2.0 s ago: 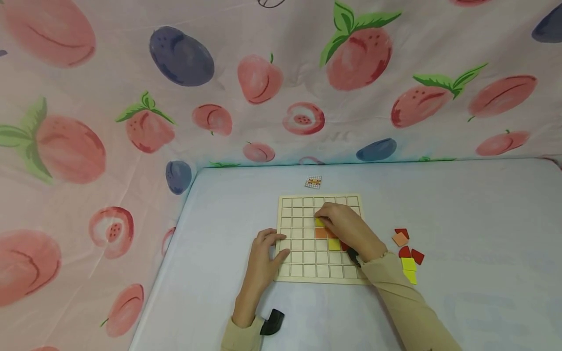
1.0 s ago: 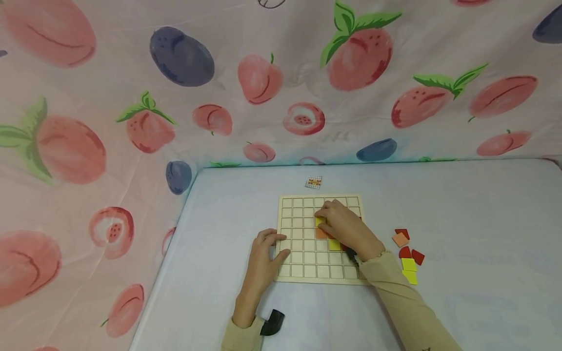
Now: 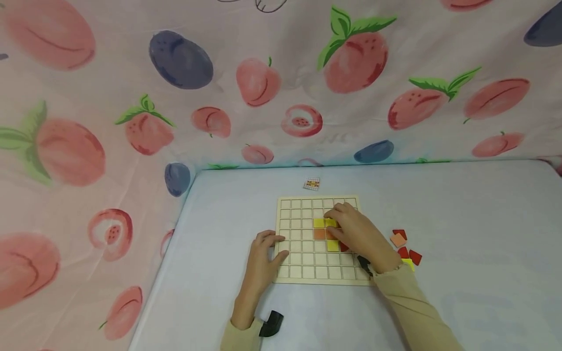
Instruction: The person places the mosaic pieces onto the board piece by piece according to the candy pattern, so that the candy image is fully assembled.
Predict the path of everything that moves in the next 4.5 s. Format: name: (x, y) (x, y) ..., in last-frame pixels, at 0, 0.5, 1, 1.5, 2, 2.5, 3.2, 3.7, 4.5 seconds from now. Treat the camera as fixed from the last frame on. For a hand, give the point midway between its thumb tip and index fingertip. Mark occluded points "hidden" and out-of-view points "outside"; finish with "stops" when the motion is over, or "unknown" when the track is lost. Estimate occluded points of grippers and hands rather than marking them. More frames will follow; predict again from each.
right hand: (327, 224) (341, 229) (360, 235) (376, 240) (389, 249) (397, 258) (401, 265) stops

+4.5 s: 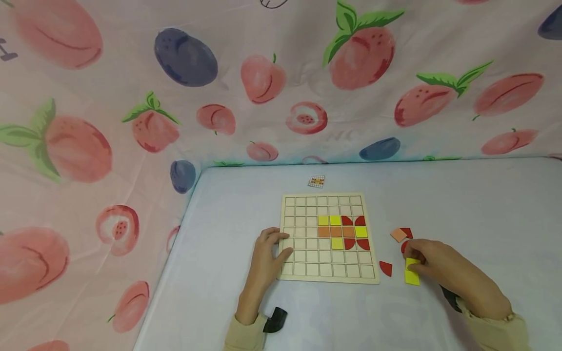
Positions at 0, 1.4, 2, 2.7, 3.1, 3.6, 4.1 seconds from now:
yellow square tile: (412, 264) (354, 242) (335, 242) (325, 244) stops
right hand: (409, 265) (353, 243) (335, 242) (323, 243) stops

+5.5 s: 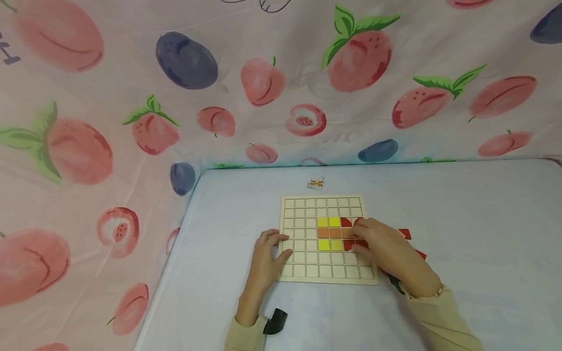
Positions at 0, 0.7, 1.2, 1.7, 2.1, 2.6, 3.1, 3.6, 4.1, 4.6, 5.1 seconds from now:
orange square tile: (397, 235) (397, 235) (397, 235) (396, 234) (397, 234) (392, 236) (373, 234) (358, 232) (344, 230) (329, 230) (315, 229)
right hand: (351, 243) (378, 238) (390, 238) (393, 237) (395, 237) (390, 239) (371, 235) (356, 234) (342, 233) (327, 230) (313, 231)

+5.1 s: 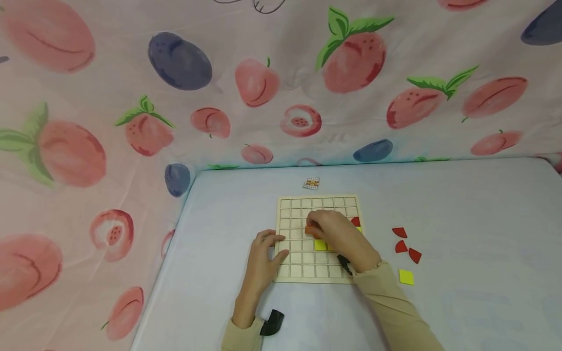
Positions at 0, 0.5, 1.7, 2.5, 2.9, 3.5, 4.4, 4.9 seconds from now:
right hand: (309, 232) (306, 235) (307, 235) (316, 236) (329, 240) (347, 244) (376, 263) (377, 271)

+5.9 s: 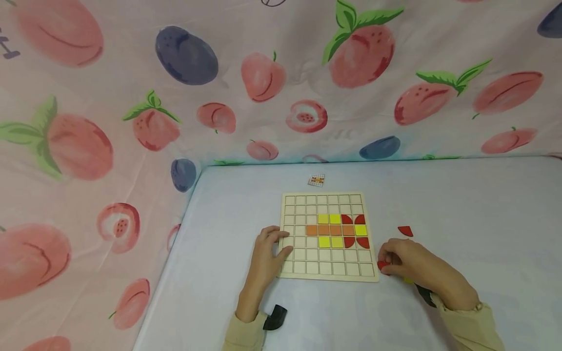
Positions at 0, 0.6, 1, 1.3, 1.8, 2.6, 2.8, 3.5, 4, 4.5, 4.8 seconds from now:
red quarter-circle tile: (383, 264) (376, 252) (362, 240) (352, 236) (336, 230) (314, 219) stops
right hand: (382, 269) (371, 255) (359, 245) (350, 239) (333, 230) (316, 218) (314, 218) (313, 220) (315, 219) (323, 217) (333, 217)

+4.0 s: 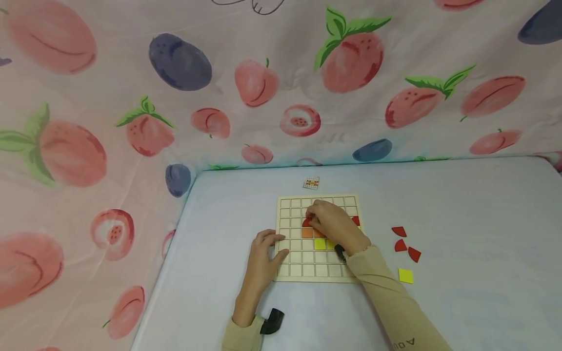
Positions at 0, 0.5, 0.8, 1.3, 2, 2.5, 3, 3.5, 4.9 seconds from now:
red quarter-circle tile: (400, 231) (400, 231) (400, 231) (400, 231) (400, 231) (400, 231) (398, 231) (397, 229) (356, 221)
right hand: (310, 222) (318, 219) (327, 219) (350, 222) (375, 224) (390, 229) (396, 233) (395, 234) (351, 226)

